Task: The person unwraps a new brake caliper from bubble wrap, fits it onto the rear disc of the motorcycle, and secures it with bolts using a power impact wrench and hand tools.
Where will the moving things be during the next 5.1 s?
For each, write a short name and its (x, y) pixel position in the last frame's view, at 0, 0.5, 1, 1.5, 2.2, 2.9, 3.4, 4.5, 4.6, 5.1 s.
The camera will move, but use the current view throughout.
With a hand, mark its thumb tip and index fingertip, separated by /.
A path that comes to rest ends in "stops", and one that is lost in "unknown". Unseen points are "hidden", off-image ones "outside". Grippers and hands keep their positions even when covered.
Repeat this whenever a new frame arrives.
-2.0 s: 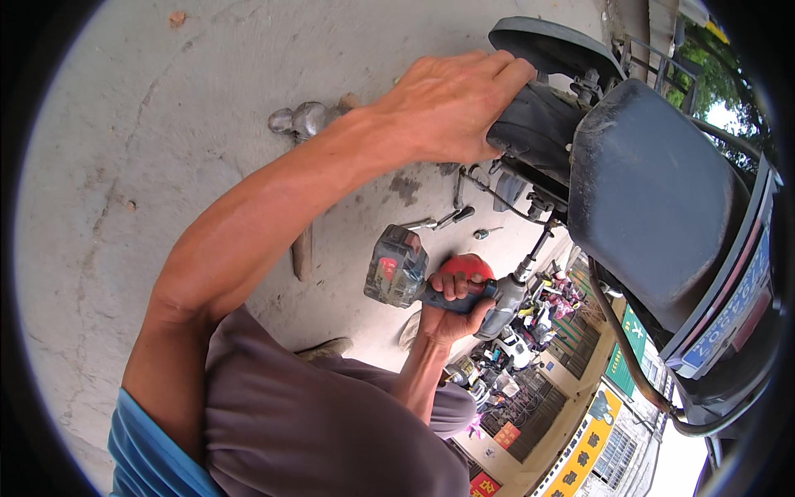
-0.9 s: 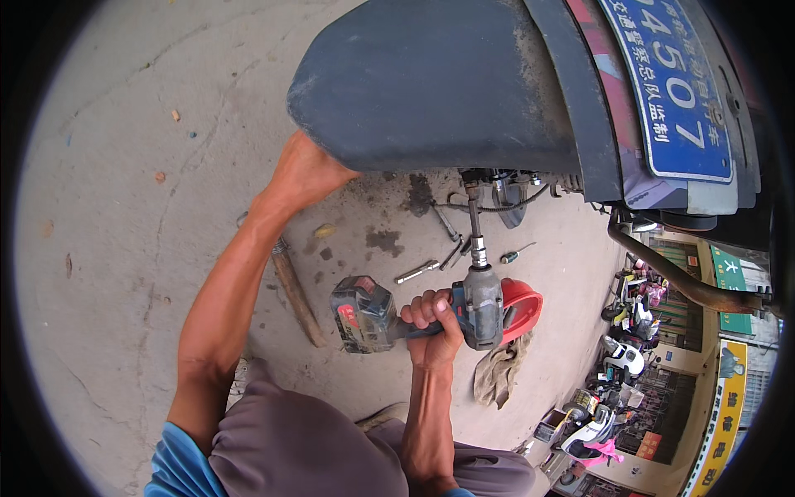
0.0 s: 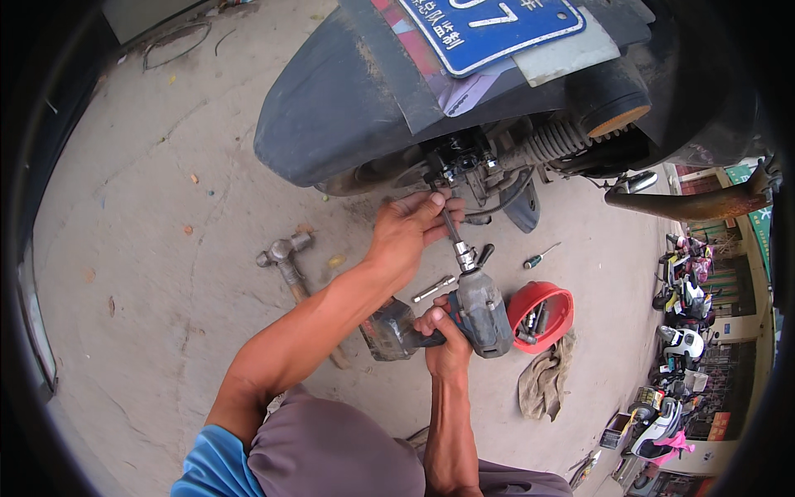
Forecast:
cordless impact wrench: (441, 323) (434, 348) (413, 342) (401, 338) (380, 339) (375, 333) (370, 332) (362, 340) (361, 341) (386, 355)
small metal bolt: hidden (413, 227) (384, 241) (361, 252) hidden hidden (349, 234) (333, 250) (326, 254) (350, 271)
left hand: (441, 197)/(450, 196) (415, 235)/(425, 232) (373, 248)/(381, 249) (360, 245)/(370, 246) (360, 243)/(370, 248) (356, 236)/(366, 240) (349, 234)/(356, 244) (340, 259)/(349, 263) (333, 261)/(341, 261) (352, 267)/(357, 270)
right hand: (435, 310)/(439, 302) (430, 334)/(430, 323) (400, 331)/(404, 325) (389, 327)/(394, 325) (378, 321)/(378, 322) (374, 319)/(372, 319) (374, 317)/(370, 316) (369, 323)/(361, 325) (367, 326)/(359, 328) (393, 304)/(400, 302)

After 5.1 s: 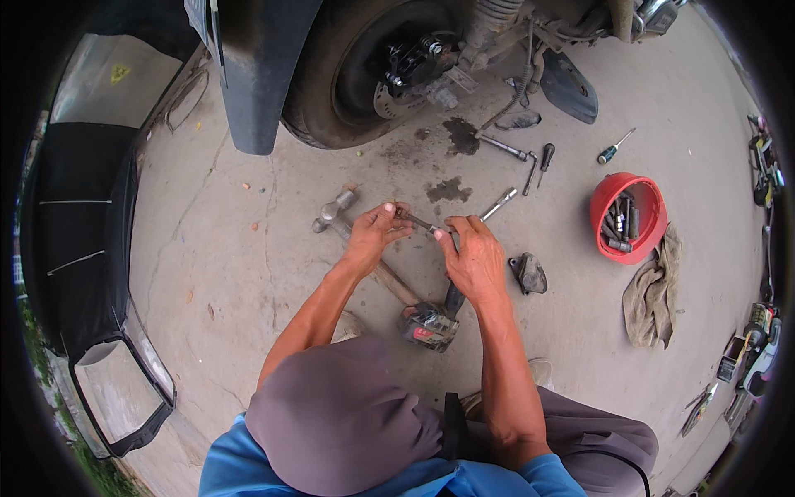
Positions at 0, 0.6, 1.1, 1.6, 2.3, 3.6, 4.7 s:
cordless impact wrench: (455, 288) (448, 295) (463, 298) (464, 293) (491, 188) (507, 178) (503, 182)
small metal bolt: (397, 211) (398, 215) (415, 215) (429, 215) (435, 71) (437, 65) (432, 63)
left hand: (396, 207)/(406, 209) (389, 200)/(403, 207) (389, 202)/(384, 197) (434, 223)/(436, 218) (457, 82)/(467, 97) (393, 96)/(347, 84) (384, 184)/(359, 157)
right hand: (441, 232)/(453, 228) (410, 218)/(419, 223) (440, 227)/(449, 218) (465, 275)/(463, 278) (478, 166)/(474, 161) (472, 165)/(476, 163) (477, 164)/(477, 155)

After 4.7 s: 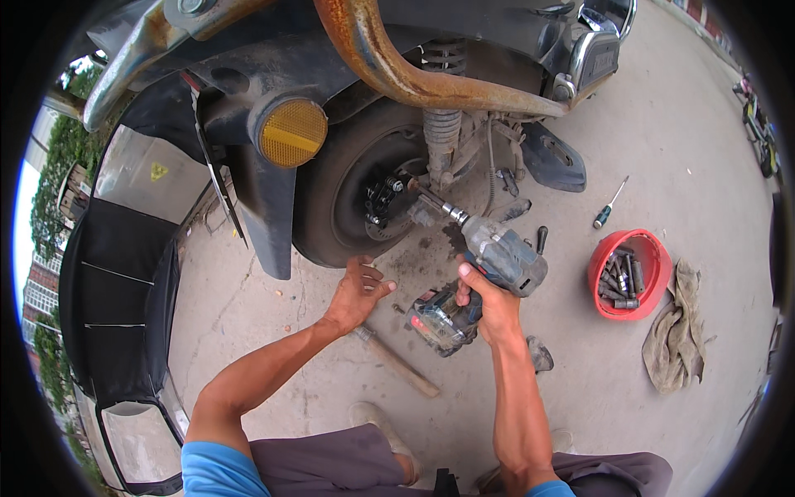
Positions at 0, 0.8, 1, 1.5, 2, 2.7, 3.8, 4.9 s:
cordless impact wrench: (479, 283) (477, 283) (479, 283) (473, 285) (486, 306) (490, 349) (484, 361) (484, 361)
left hand: (394, 291)/(372, 268) (378, 216)/(345, 187) (378, 216)/(343, 187) (376, 218)/(336, 193) (391, 220)/(386, 184) (412, 187)/(411, 179) (386, 221)/(372, 168) (386, 221)/(371, 166)
right hand: (460, 269)/(463, 260) (458, 269)/(462, 252) (459, 268)/(462, 253) (453, 270)/(455, 262) (472, 287)/(468, 282) (487, 324)/(485, 328) (422, 186)/(430, 188) (421, 189)/(427, 181)

